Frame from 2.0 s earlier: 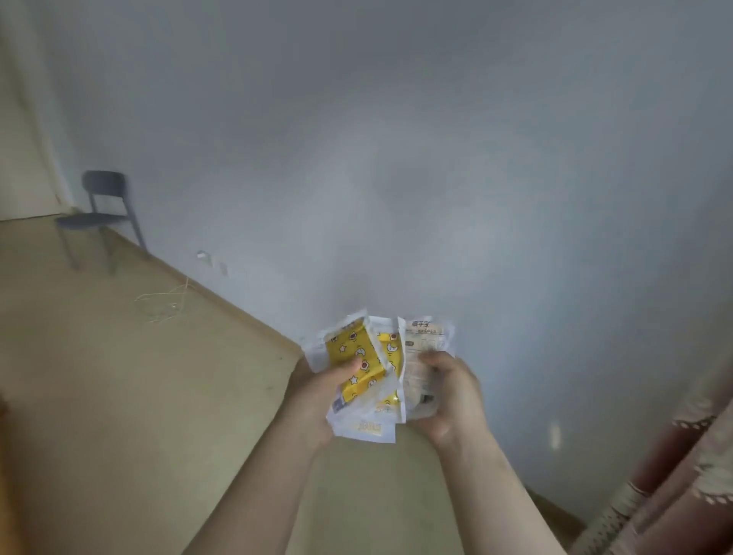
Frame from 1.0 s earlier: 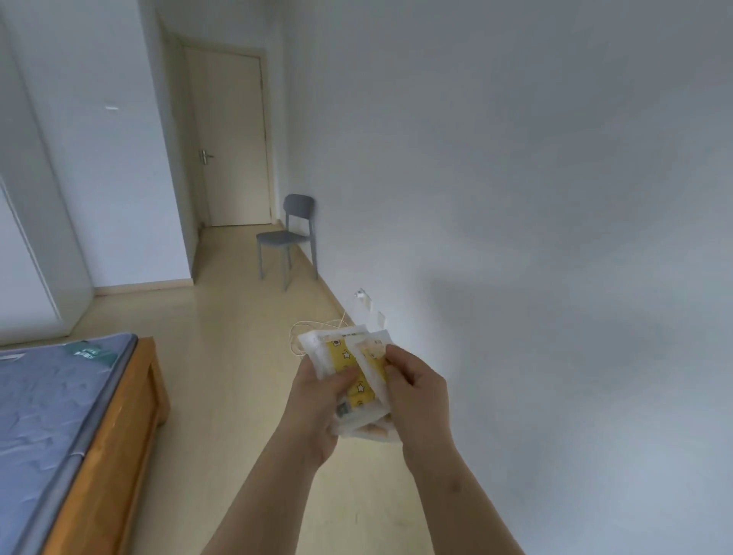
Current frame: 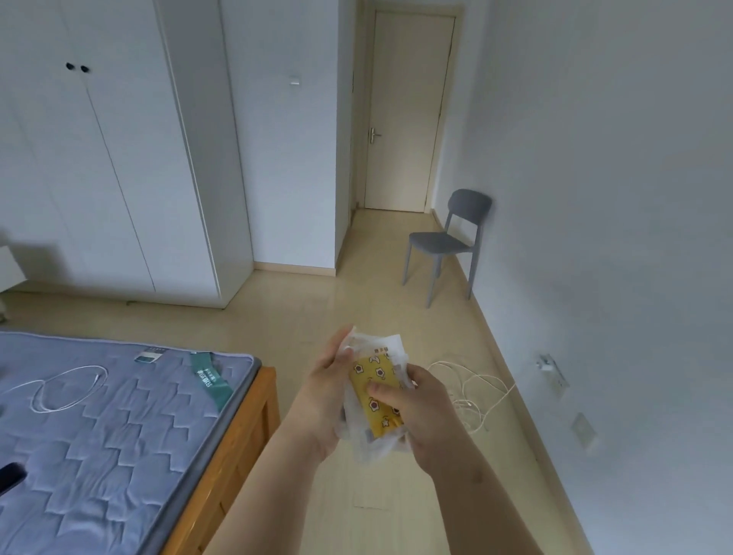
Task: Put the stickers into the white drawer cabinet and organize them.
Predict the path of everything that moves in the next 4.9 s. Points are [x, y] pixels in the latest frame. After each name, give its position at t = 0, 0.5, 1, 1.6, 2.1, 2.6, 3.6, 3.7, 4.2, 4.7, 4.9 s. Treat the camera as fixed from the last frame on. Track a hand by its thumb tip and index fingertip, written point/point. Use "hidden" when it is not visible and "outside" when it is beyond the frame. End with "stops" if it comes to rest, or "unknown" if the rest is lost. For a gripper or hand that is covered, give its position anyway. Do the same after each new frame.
bunch of yellow and white sticker packs: [374, 395] [362, 256] [319, 220] [269, 189] [207, 184] [116, 177] outside outside outside outside outside
left hand: [349, 347]/[365, 332] [341, 247]/[351, 249] [297, 215]/[304, 217] [254, 188]/[256, 186] [197, 185]/[190, 186] [100, 178]/[95, 178] outside outside outside outside outside
right hand: [362, 389]/[372, 377] [365, 250]/[367, 249] [323, 215]/[323, 215] [274, 187]/[274, 186] [213, 184]/[214, 186] [119, 177]/[118, 177] outside outside outside outside outside

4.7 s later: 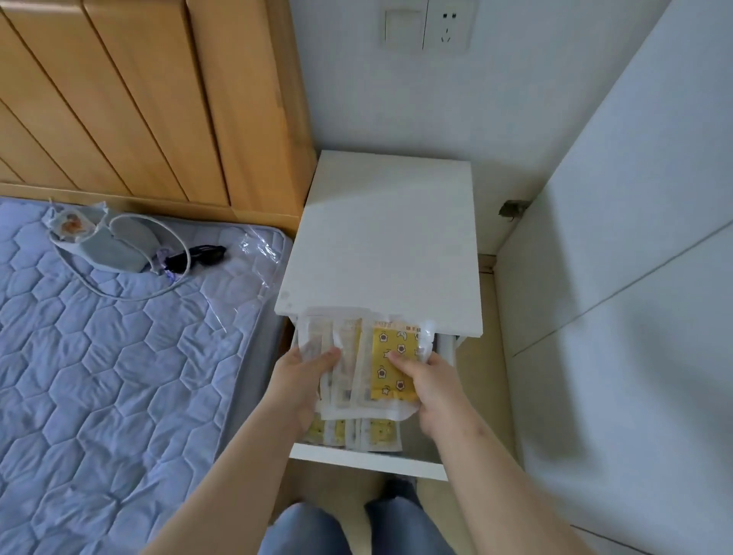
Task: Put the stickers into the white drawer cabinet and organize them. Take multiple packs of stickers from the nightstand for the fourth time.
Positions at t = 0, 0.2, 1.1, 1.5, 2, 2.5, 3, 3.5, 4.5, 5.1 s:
bunch of yellow and white sticker packs: [365, 364] [380, 376] [396, 423] [399, 427] [395, 422] [396, 425] [395, 429] [395, 429] hidden hidden
left hand: [338, 351]/[338, 343] [357, 362]/[355, 357] [379, 406]/[363, 409] [386, 413]/[380, 410] [379, 413]/[380, 376] [385, 427]/[378, 384] [377, 376]/[377, 345] [453, 416]/[471, 374] unknown
right hand: [386, 355]/[390, 350] [397, 368]/[400, 364] [409, 416]/[407, 412] [421, 432]/[417, 434] [409, 418]/[402, 389] [410, 426]/[407, 393] [408, 401]/[427, 373] [473, 460]/[526, 467] unknown

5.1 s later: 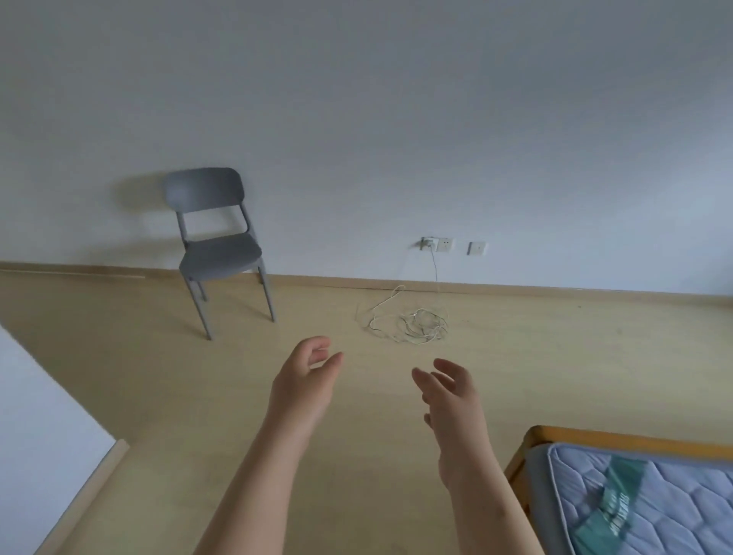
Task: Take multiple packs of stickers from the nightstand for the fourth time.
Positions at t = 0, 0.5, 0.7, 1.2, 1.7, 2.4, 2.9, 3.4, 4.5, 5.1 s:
left hand: [334, 350]/[330, 337] [472, 216]/[468, 211] [496, 205]/[493, 201] [558, 173]/[559, 170] [666, 170]/[667, 169] outside outside outside outside unknown
right hand: [413, 369]/[428, 355] [517, 230]/[524, 227] [538, 219]/[546, 218] [586, 184]/[594, 185] [691, 182]/[700, 185] outside outside outside outside unknown

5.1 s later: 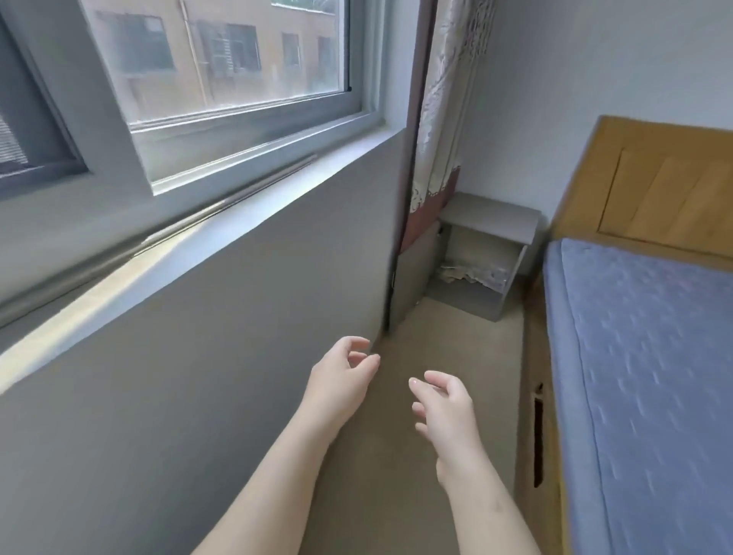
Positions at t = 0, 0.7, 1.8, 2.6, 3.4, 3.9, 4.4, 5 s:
bunch of yellow and white sticker packs: hidden hidden hidden [478, 273] [480, 275] [477, 278] [460, 282] [459, 284]
left hand: [372, 349]/[372, 336] [470, 234]/[466, 231] [468, 234]/[465, 235] [448, 292]/[447, 291] [455, 296]/[448, 285] [455, 296]/[449, 284] [453, 297]/[445, 283] [457, 296]/[454, 288]
right hand: [411, 377]/[421, 367] [494, 245]/[496, 244] [478, 239]/[479, 241] [454, 296]/[456, 293] [475, 288]/[480, 279] [470, 287]/[477, 278] [456, 293]/[454, 282] [467, 289]/[473, 283]

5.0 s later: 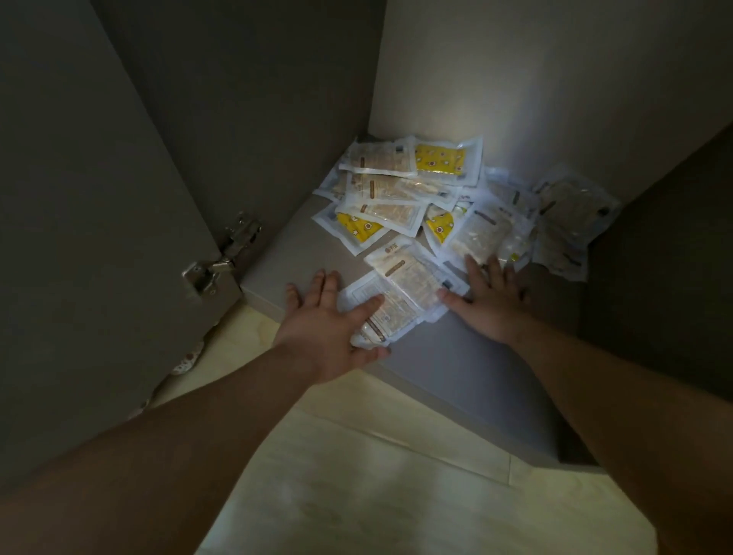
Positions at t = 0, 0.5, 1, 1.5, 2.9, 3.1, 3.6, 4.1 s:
bunch of yellow and white sticker packs: [395, 292] [381, 288] [399, 286] [396, 310] [333, 360] [322, 383] hidden hidden
left hand: [384, 344]/[378, 287] [373, 331]/[344, 262] [380, 337]/[375, 282] [366, 354]/[366, 270] [320, 310]/[314, 296] [319, 342]/[306, 316] [198, 444]/[192, 419] unknown
right hand: [437, 286]/[467, 250] [429, 272]/[453, 232] [412, 323]/[446, 280] [400, 300]/[443, 260] [345, 336]/[351, 317] [341, 356]/[342, 335] [306, 475]/[326, 409] unknown

